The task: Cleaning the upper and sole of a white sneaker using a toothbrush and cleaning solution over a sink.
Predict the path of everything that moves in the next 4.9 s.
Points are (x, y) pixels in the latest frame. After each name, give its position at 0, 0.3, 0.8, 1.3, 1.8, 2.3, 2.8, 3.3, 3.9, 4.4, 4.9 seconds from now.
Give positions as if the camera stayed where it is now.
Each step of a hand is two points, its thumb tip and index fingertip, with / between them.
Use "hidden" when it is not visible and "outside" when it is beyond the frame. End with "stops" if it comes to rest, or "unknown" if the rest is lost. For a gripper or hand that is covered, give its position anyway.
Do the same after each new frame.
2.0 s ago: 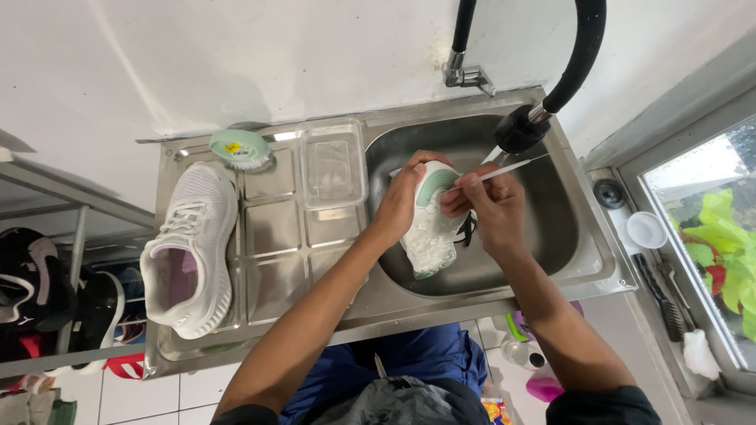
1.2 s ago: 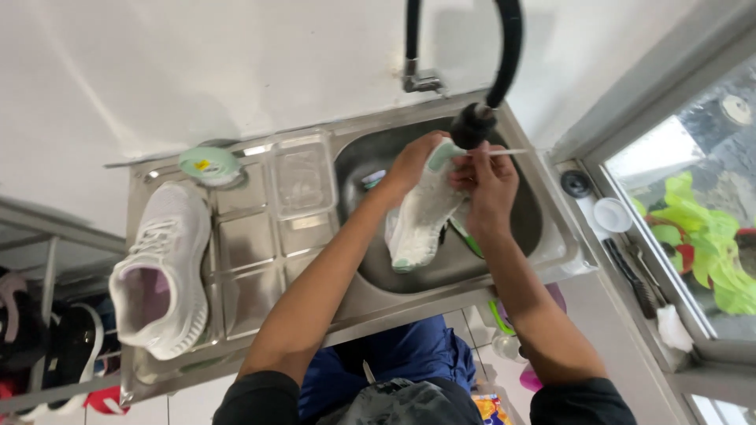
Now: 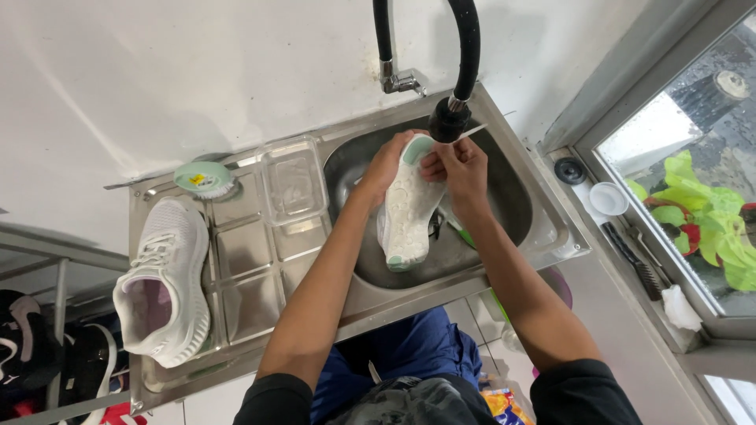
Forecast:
white sneaker with mint sole patches: (411, 202) (410, 202) (409, 204) (411, 203) (402, 209) (387, 206) (404, 204) (418, 206) (406, 210) (414, 212) (422, 211)
thin white cleaning pick: (461, 136) (466, 135) (466, 135) (462, 138) (483, 142) (467, 136) (464, 140) (447, 159) (464, 151) (464, 157) (461, 156)
left hand: (412, 127)/(429, 131) (411, 130)/(430, 133) (413, 131)/(431, 133) (407, 133)/(432, 133) (402, 140)/(426, 145) (382, 134)/(406, 144) (374, 134)/(397, 139) (397, 129)/(419, 133) (386, 133)/(411, 138) (409, 132)/(425, 142) (418, 128)/(436, 137)
right hand: (440, 139)/(436, 149) (446, 137)/(442, 148) (446, 136)/(439, 146) (439, 141)/(431, 149) (476, 131)/(459, 142) (456, 135)/(445, 147) (453, 137)/(446, 145) (423, 155)/(427, 154) (436, 153)/(425, 150) (445, 145)/(437, 154) (437, 144)/(445, 135)

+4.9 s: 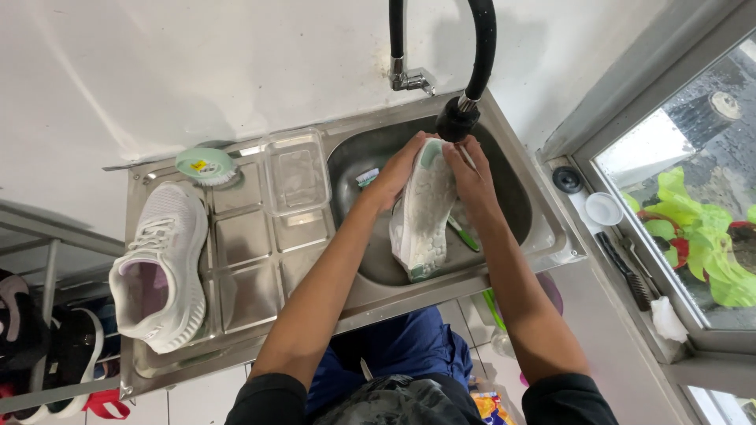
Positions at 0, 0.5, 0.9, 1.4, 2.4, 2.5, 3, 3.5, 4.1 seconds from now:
white sneaker with mint sole patches: (425, 209) (415, 203) (393, 216) (388, 214) stops
thin white cleaning pick: (467, 157) (477, 149) (460, 152) (431, 171) (438, 166) (431, 168) (432, 164) (426, 171) (447, 160)
left hand: (427, 126)/(442, 136) (398, 134)/(422, 138) (383, 162)/(415, 167) (376, 160)/(407, 167) (357, 150)/(389, 153) stops
right hand: (445, 143)/(451, 135) (464, 138)/(447, 141) (462, 145)/(446, 150) (419, 179)/(425, 183) (434, 164)/(420, 165) (420, 170)/(407, 172) (427, 164)/(412, 168) (416, 172)/(404, 177) (440, 156)/(425, 160)

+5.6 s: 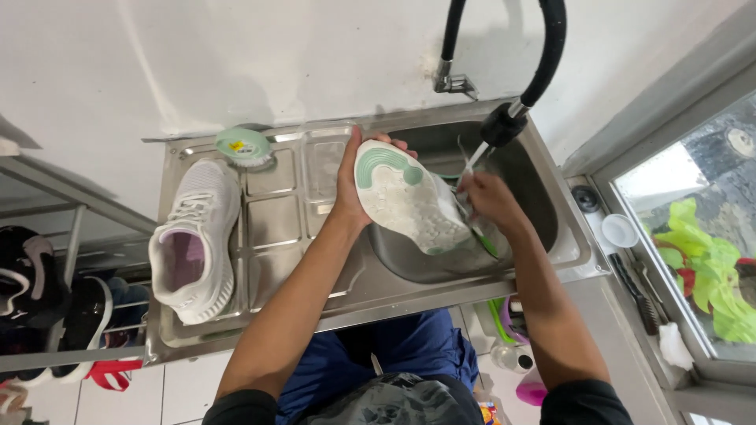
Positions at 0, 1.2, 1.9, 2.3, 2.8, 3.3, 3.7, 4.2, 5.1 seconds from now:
white sneaker with mint sole patches: (410, 198) (402, 201) (404, 188) (458, 167) (457, 190) (451, 194) (482, 183) (447, 179) (430, 179)
thin white cleaning pick: (465, 159) hidden (437, 258) stops
chrome faucet handle: (467, 87) (467, 87) (467, 87) (467, 87) (467, 87) (467, 87) (467, 87) (467, 87) (465, 70)
left hand: (354, 130)/(389, 138) (367, 125)/(393, 133) (350, 131)/(385, 133) (410, 151)/(430, 156) (445, 194)/(424, 157) (447, 197)/(437, 181) (447, 192)/(450, 191) (417, 152)/(431, 175) (404, 171)/(418, 185)
right hand: (465, 178)/(459, 190) (460, 198)/(457, 187) (464, 161)/(442, 195) (517, 141)/(519, 154) (489, 148)/(506, 137) (532, 135)/(494, 138) (493, 157)/(457, 168) (463, 173)/(477, 147) (480, 63)/(466, 67)

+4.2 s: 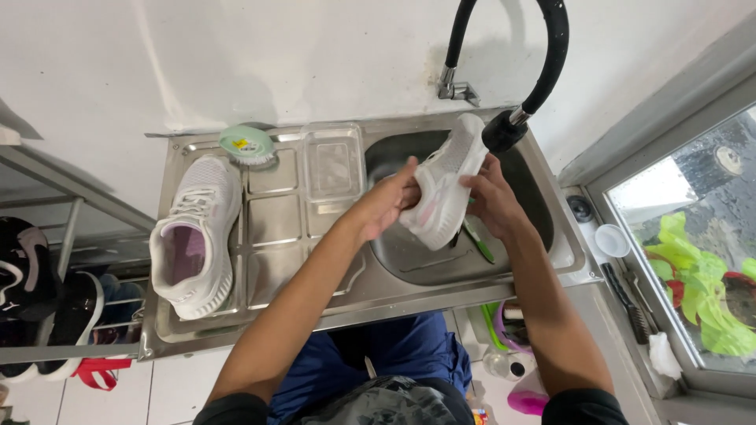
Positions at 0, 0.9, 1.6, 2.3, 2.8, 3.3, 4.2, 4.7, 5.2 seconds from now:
white sneaker with mint sole patches: (446, 183) (429, 182) (422, 169) (423, 199) (425, 201) (415, 223) (409, 213) (408, 213) (396, 240)
mint green oval scrub brush: (247, 144) (247, 144) (247, 144) (247, 144) (247, 144) (247, 144) (324, 158) (354, 120) (418, 180)
chrome faucet handle: (469, 93) (467, 78) stops
left hand: (418, 156)/(431, 179) (404, 174)/(417, 188) (387, 160)/(399, 182) (397, 183)/(422, 204) (393, 172)/(420, 181) (383, 175)/(420, 192) (372, 172)/(417, 191) (372, 166)/(415, 186) (376, 181)/(403, 211)
right hand: (462, 178)/(475, 154) (481, 71)/(468, 75) (454, 194)/(461, 199) (443, 137)/(416, 157) (448, 124)/(428, 150) (366, 147)/(376, 146) (338, 149)/(319, 148) (362, 114)/(358, 115) (430, 171)/(416, 161)

